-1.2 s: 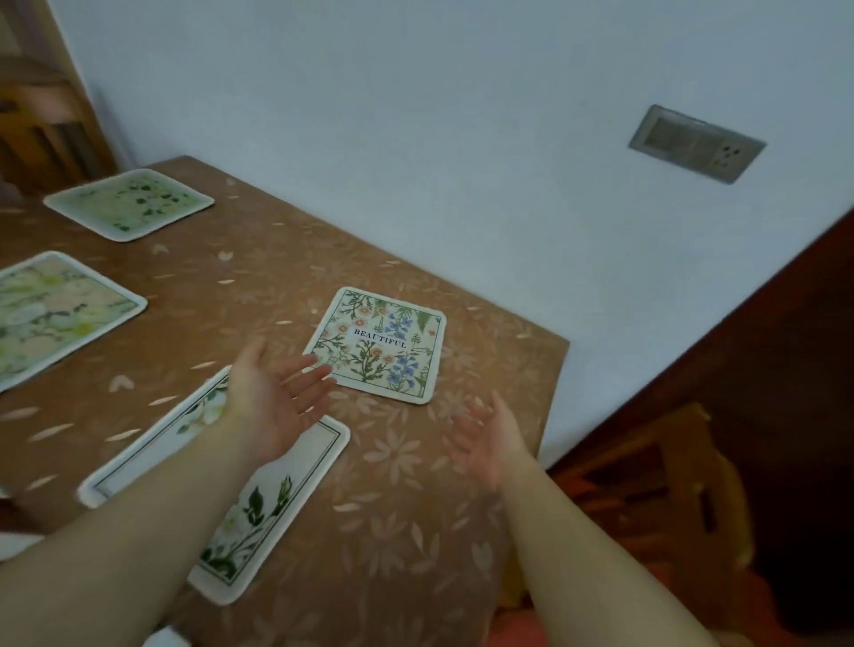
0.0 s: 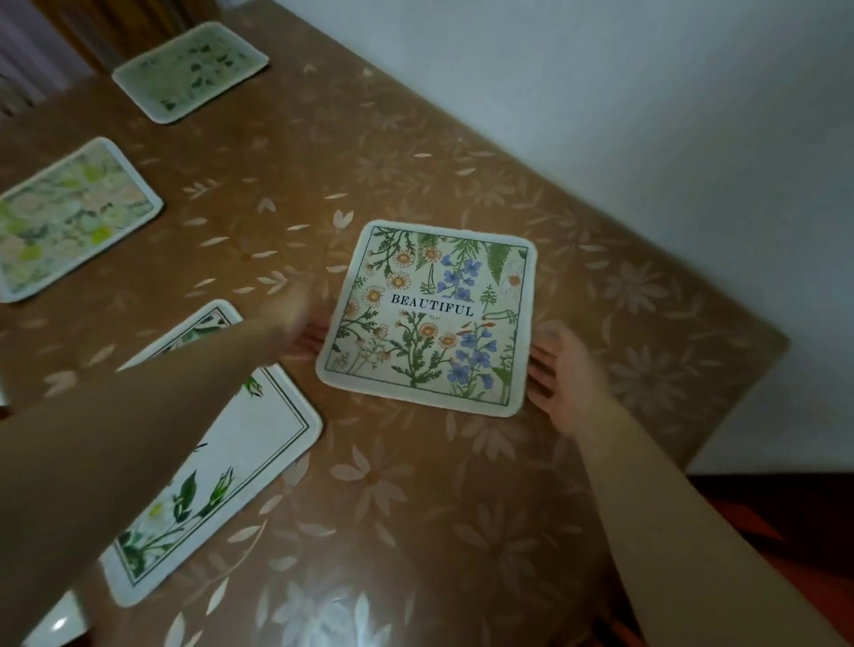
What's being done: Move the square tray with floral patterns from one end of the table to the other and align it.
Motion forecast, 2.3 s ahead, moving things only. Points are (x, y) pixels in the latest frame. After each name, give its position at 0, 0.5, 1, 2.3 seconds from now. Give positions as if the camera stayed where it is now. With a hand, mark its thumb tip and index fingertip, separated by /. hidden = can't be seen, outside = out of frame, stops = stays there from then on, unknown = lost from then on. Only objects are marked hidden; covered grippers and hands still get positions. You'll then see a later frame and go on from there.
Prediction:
square floral tray with BEAUTIFUL text: (430, 315) (460, 357) (495, 403) (507, 453)
right hand: (543, 332)/(518, 339) (614, 425)/(577, 446) (615, 437)/(578, 467) (590, 481)/(584, 492)

